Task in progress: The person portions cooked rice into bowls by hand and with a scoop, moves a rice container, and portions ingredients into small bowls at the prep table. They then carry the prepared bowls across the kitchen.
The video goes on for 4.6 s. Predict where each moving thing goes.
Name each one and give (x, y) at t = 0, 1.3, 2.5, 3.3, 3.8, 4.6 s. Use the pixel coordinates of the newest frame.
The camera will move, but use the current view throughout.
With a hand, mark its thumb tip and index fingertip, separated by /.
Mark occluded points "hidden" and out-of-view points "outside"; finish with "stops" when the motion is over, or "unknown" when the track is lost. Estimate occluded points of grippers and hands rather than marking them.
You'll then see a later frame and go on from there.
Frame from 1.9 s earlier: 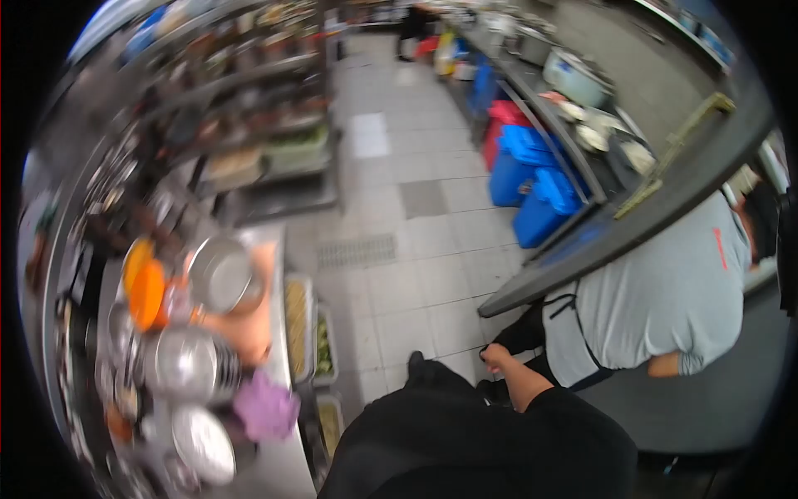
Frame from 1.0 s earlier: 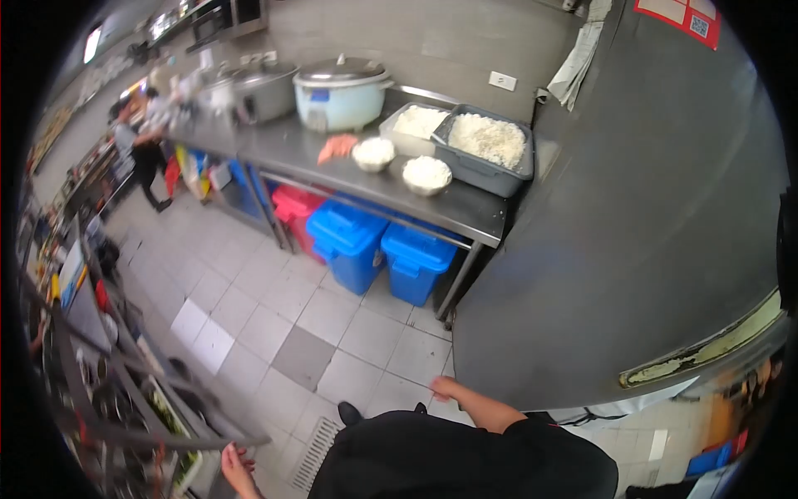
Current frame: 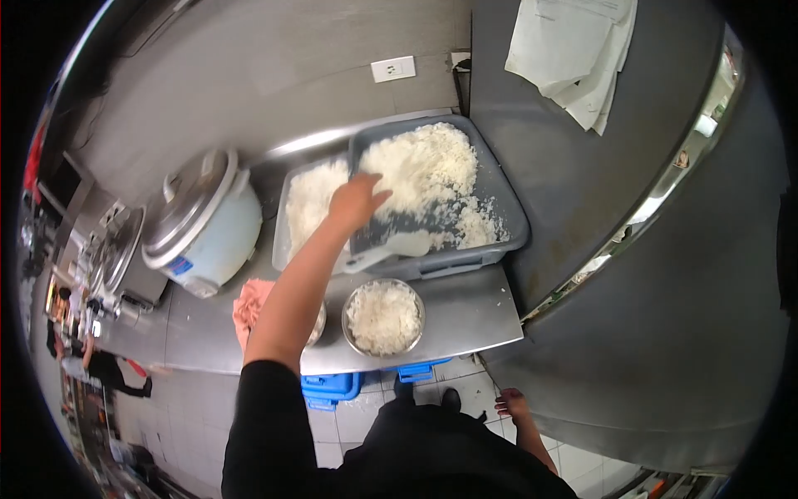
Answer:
left hand: (388, 190)/(378, 174) (374, 161)/(373, 152) (407, 173)/(415, 165) (399, 164)/(410, 165) (399, 151)/(412, 159) (401, 165)/(412, 157)
right hand: (503, 390)/(502, 392) (476, 447)/(481, 443) (465, 450)/(467, 454) (477, 426)/(481, 428) stops

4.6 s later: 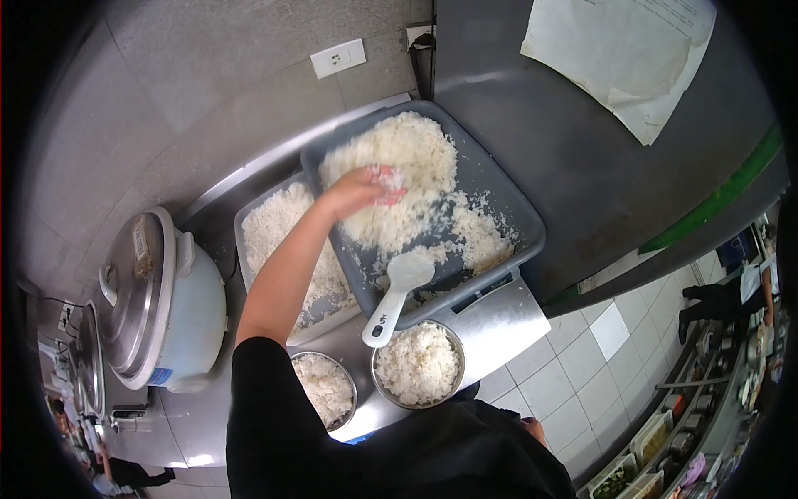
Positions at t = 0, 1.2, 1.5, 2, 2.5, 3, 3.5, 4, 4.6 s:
left hand: (390, 184)/(398, 170) (382, 179)/(386, 178) (382, 153)/(387, 143) (381, 203)/(383, 176) (384, 196)/(386, 188) (392, 194)/(396, 187) (398, 187)/(399, 191) (400, 204)/(404, 188) (405, 216)/(414, 202)

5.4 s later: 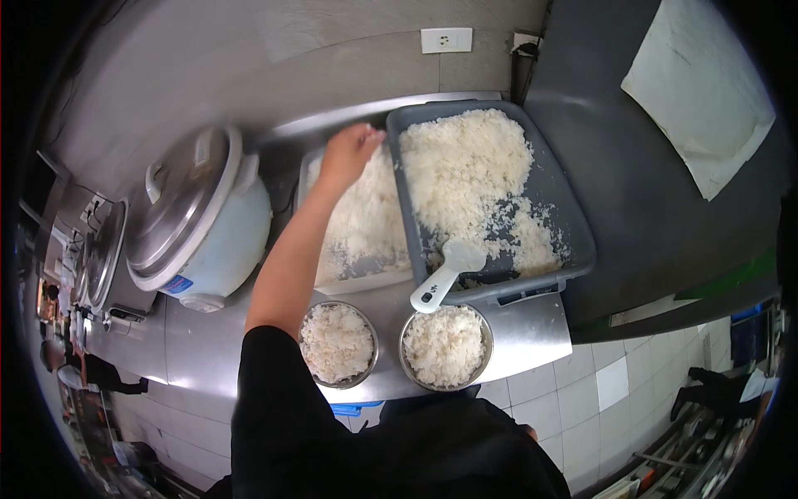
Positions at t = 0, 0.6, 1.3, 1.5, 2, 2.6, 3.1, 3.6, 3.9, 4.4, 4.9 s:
steel rice bowl: (445, 346) (445, 346) (445, 346) (445, 346) (445, 346) (445, 346) (448, 351) (551, 297) (535, 184) (538, 173) (539, 181)
left hand: (385, 137)/(379, 140) (457, 200)/(470, 170) (472, 198)/(465, 197) (476, 187)/(467, 192) (498, 205)/(484, 184) (453, 358)/(460, 330) (459, 372)/(463, 340) (497, 221)/(503, 197) (464, 202)/(459, 196) (469, 221)/(465, 226) (498, 209)/(507, 201)
right hand: (513, 425)/(516, 427) (513, 420)/(514, 420) (511, 426)/(512, 426) (514, 422)/(514, 422) (515, 418)/(516, 419) (491, 351)/(490, 352) (483, 356)/(490, 362) (592, 317)/(591, 324) (566, 221)/(563, 214) (571, 186)/(574, 181) (584, 192)/(588, 191)

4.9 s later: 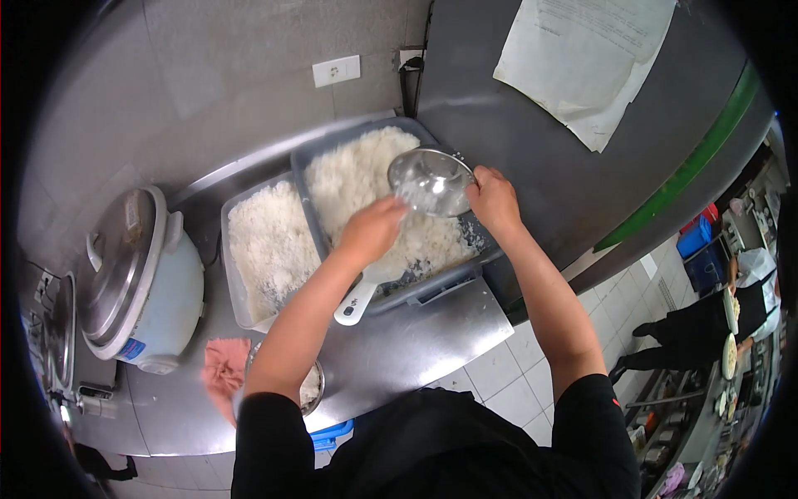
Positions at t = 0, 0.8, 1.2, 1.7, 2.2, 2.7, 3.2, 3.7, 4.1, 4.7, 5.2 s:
steel rice bowl: (431, 182) (441, 165) (375, 177) (374, 196) (271, 229) (286, 368) (285, 366) (285, 366) (285, 366) hidden hidden
steel rice bowl: (287, 378) (287, 378) (287, 378) (308, 377) (462, 357) (433, 179) (413, 156) (429, 175) (311, 271) (284, 361) (284, 361)
left hand: (398, 217)/(404, 207) (382, 187)/(376, 172) (337, 168)/(330, 174) (351, 186)/(360, 165) (234, 240)/(237, 241) (253, 371)/(258, 372) (230, 380)/(233, 376) (233, 325)/(232, 318) (208, 335)/(207, 325) (312, 346)/(306, 321) (636, 420)/(636, 414)
right hand: (475, 181)/(479, 179) (477, 176)/(480, 174) (380, 333)/(380, 339) (337, 368)/(334, 367) (493, 362)/(486, 351) (474, 196)/(471, 189) (446, 154)/(446, 155) (459, 164)/(462, 163) (356, 279)/(356, 274) (414, 387)/(413, 383) (577, 467)/(576, 461)

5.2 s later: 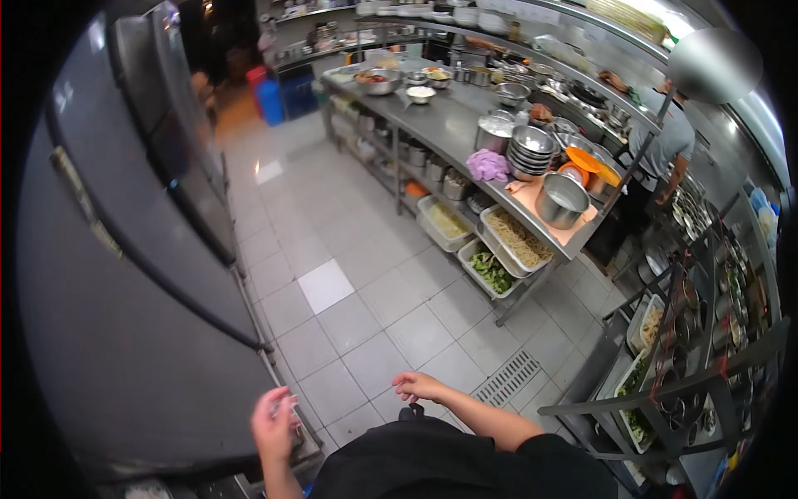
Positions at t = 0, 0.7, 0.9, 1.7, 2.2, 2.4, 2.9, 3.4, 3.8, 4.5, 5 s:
left hand: (285, 399)/(283, 389) (546, 185)/(550, 181) (565, 187)/(570, 187) (561, 203)/(560, 202) (566, 202)/(565, 203) (563, 196)/(565, 195) (617, 258)/(618, 256) (555, 396)/(552, 396) (566, 406)/(563, 406) (548, 410)/(546, 409) (544, 409)/(541, 408)
right hand: (398, 390)/(392, 387) (487, 406)/(482, 409) (457, 399)/(450, 400) (452, 345)/(445, 345) (418, 372)/(417, 369) (425, 405)/(419, 399) outside unknown

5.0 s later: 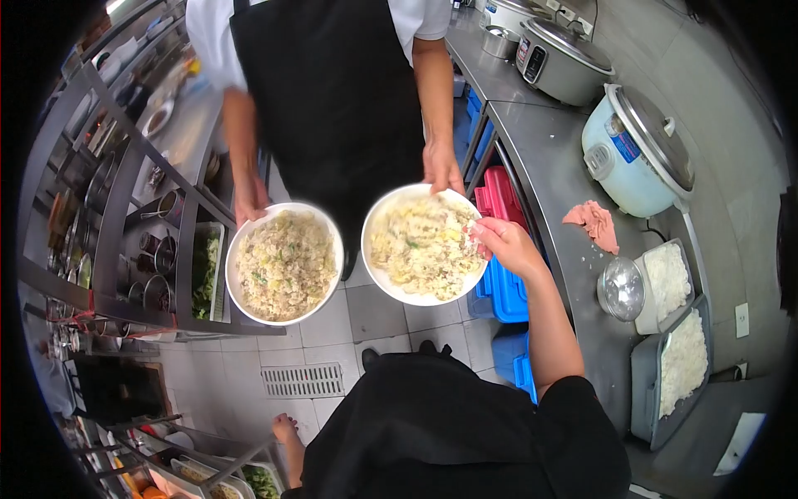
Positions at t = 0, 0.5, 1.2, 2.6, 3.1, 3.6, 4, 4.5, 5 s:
left hand: (283, 410)/(285, 410) (279, 405)/(282, 405) (276, 401)/(279, 402) (277, 399)/(281, 400) (275, 390)/(279, 392) (276, 385)/(280, 386) stops
right hand: (473, 233)/(472, 230) (467, 239)/(469, 242) (471, 244)/(466, 240) (496, 241)/(498, 230) (494, 279)/(499, 270) (460, 259)/(467, 245) (472, 249)/(473, 248) stops

